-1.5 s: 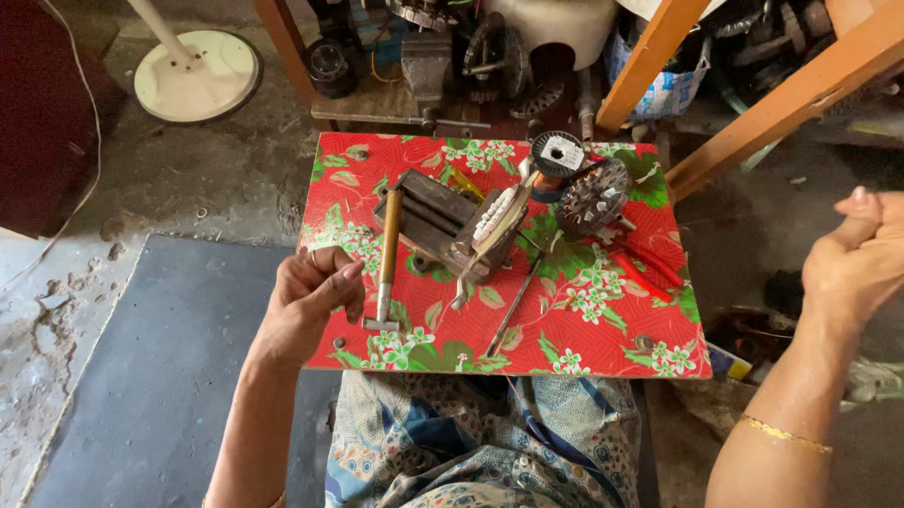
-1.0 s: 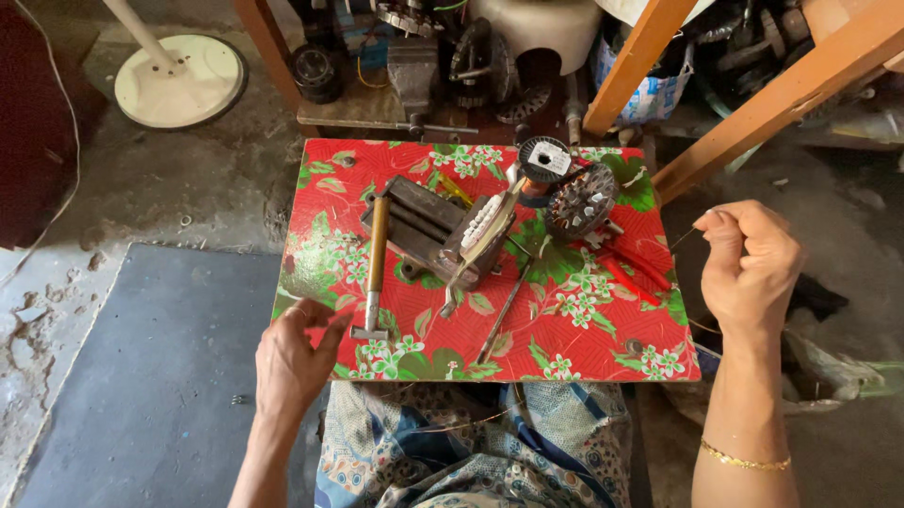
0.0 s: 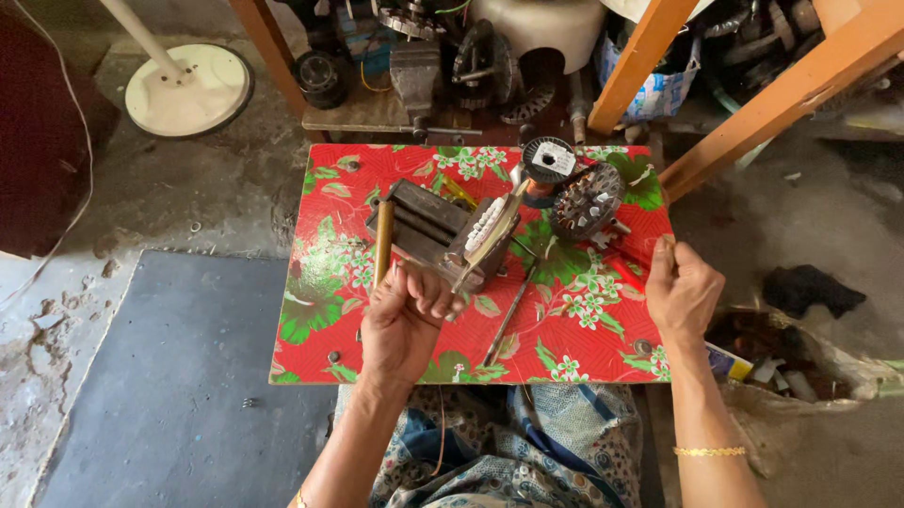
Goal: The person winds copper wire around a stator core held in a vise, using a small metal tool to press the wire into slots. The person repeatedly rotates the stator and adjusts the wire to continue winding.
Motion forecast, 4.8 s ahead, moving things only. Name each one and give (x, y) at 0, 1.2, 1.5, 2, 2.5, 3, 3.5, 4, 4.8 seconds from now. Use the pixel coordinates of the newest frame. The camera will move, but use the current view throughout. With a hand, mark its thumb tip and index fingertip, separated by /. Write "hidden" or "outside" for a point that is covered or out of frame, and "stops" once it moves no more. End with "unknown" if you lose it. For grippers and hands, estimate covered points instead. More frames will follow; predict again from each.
thin copper wire strand: (530, 268) (516, 230) (547, 246) (551, 264) (443, 206) (545, 237) (518, 170) (397, 212) (545, 230)
left hand: (392, 270)/(412, 295) (297, 239)/(310, 263) (216, 251)/(250, 288) (540, 307)/(510, 207) (132, 192)/(156, 216) (541, 263)/(519, 160) (378, 165)/(383, 186) (146, 168)/(152, 183) (533, 245)/(519, 260)
right hand: (660, 244)/(667, 260) (748, 206)/(776, 250) (890, 181)/(861, 224) (542, 223)/(577, 233) (778, 194)/(779, 203) (540, 229)/(547, 216) (666, 184)/(667, 171) (686, 228)/(677, 197) (568, 212)/(570, 189)

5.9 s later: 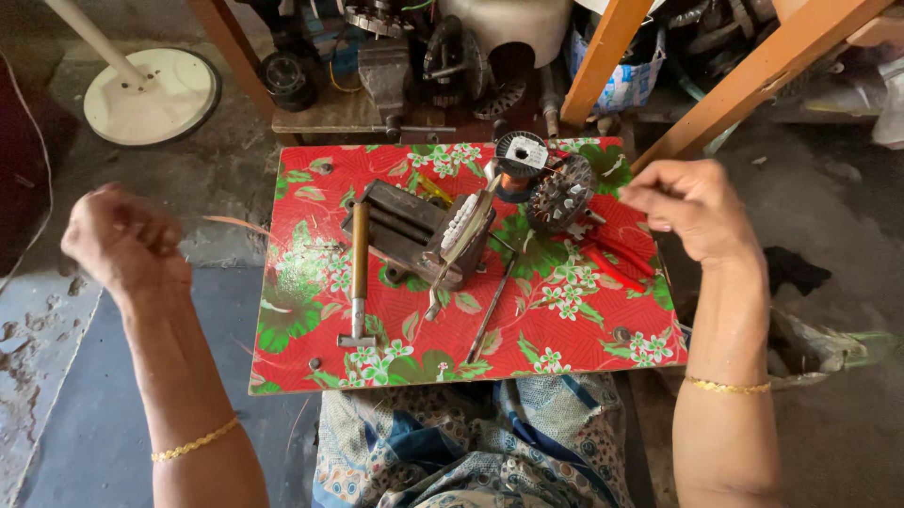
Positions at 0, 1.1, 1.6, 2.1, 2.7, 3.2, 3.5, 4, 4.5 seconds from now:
thin copper wire strand: (367, 223) (543, 225) (563, 228) (445, 336) (404, 261) (532, 245) (488, 256) (485, 280) (440, 236)
left hand: (107, 195)/(109, 220) (349, 222)/(350, 232) (314, 232)/(318, 248) (439, 303)/(444, 302) (395, 272)/(390, 260) (411, 243)/(406, 235) (478, 249)/(478, 245) (493, 255)/(491, 229) (435, 219)/(448, 215)
right hand: (626, 199)/(628, 203) (734, 220)/(733, 232) (820, 219)/(817, 234) (685, 203)/(711, 193) (424, 219)/(413, 220) (714, 216)/(728, 214) (654, 219)/(644, 203) (482, 300)/(478, 298) (603, 228)/(640, 185)

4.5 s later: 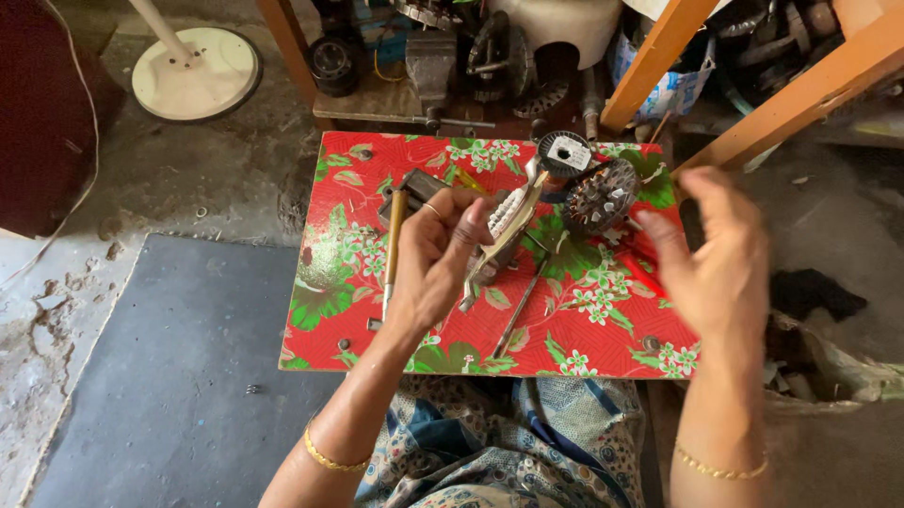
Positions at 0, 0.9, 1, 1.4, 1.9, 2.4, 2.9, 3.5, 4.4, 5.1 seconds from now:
thin copper wire strand: (483, 226) (499, 267) (525, 262) (618, 234) (550, 263) (544, 262) (499, 194) (565, 266) (513, 230) (604, 253)
left hand: (481, 208)/(492, 206) (484, 268)/(471, 277) (514, 269)/(506, 276) (486, 263)/(480, 282) (542, 258)/(541, 269) (504, 274)/(506, 290) (482, 133)/(475, 164) (586, 177)/(616, 187) (491, 196)/(502, 231) (587, 168)/(593, 159)
right hand: (645, 231)/(687, 190) (677, 209)/(692, 194) (562, 260)/(555, 244) (743, 182)/(725, 204) (559, 283)/(537, 255) (579, 221)/(632, 230) (555, 310)/(578, 273) (553, 340)/(565, 390) (579, 331)/(567, 278) (621, 321)/(631, 370)

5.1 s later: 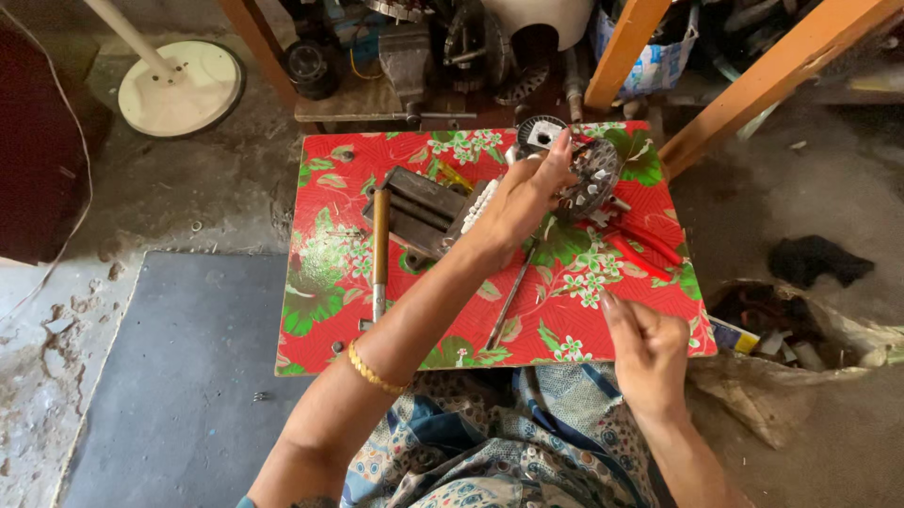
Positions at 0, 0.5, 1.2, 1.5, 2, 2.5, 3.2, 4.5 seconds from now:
thin copper wire strand: (586, 233) (541, 259) (558, 256) (514, 297) (555, 286) (510, 283) (499, 213) (490, 195)
left hand: (562, 146)/(571, 136) (502, 314)/(486, 275) (409, 285)/(405, 287) (505, 304)/(502, 296) (492, 289)/(482, 286) (507, 282)/(495, 281) (449, 210)/(448, 206) (469, 181)/(471, 179)
right hand: (607, 301)/(620, 350) (633, 166)/(617, 204) (703, 237)/(692, 246) (571, 290)/(571, 261) (593, 262)/(595, 259) (519, 287)/(514, 280) (546, 216)/(544, 226) (507, 205)/(510, 210)

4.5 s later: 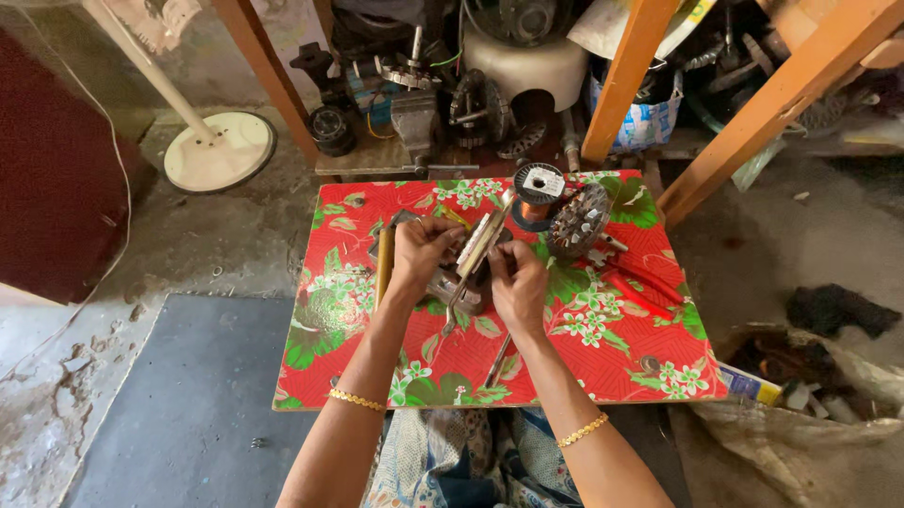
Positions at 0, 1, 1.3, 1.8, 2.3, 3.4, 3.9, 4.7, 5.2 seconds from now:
thin copper wire strand: (477, 243) (461, 246) (447, 248) (454, 243) (467, 252) (495, 244) (490, 245) stops
left hand: (459, 231)/(461, 229) (435, 215)/(436, 232) (398, 219)/(408, 235) (411, 216)/(425, 229) (398, 225)/(408, 232) (460, 222)/(462, 214) (474, 240)/(481, 232) stops
right hand: (491, 251)/(494, 255) (483, 254)/(488, 258) (488, 256)/(492, 264) (494, 261)/(496, 269) (512, 253)/(516, 261) (526, 260)/(525, 255) (505, 254)/(504, 253) (484, 252)/(485, 256) (487, 258)/(503, 260)

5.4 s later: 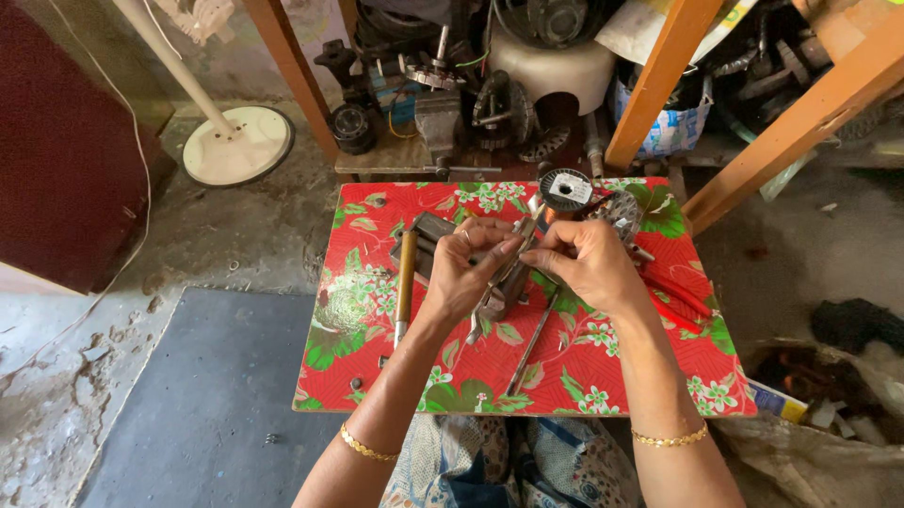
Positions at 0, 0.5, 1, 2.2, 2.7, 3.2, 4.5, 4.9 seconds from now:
thin copper wire strand: (520, 251) (534, 257) (545, 274) (529, 252) (529, 250) (527, 250) (516, 280) (517, 281)
left hand: (513, 249)/(516, 241) (532, 263)/(519, 240) (531, 289)/(542, 253) (504, 255)/(503, 244) (508, 255)/(510, 245) (510, 253)/(512, 243) (520, 286)/(525, 278) (506, 274)/(523, 281)
right hand: (526, 260)/(538, 265) (532, 258)/(537, 252) (548, 285)/(529, 276) (547, 257)/(547, 260) (547, 254)/(547, 259) (539, 254)/(539, 258) (521, 279)/(522, 275) (523, 286)/(522, 277)

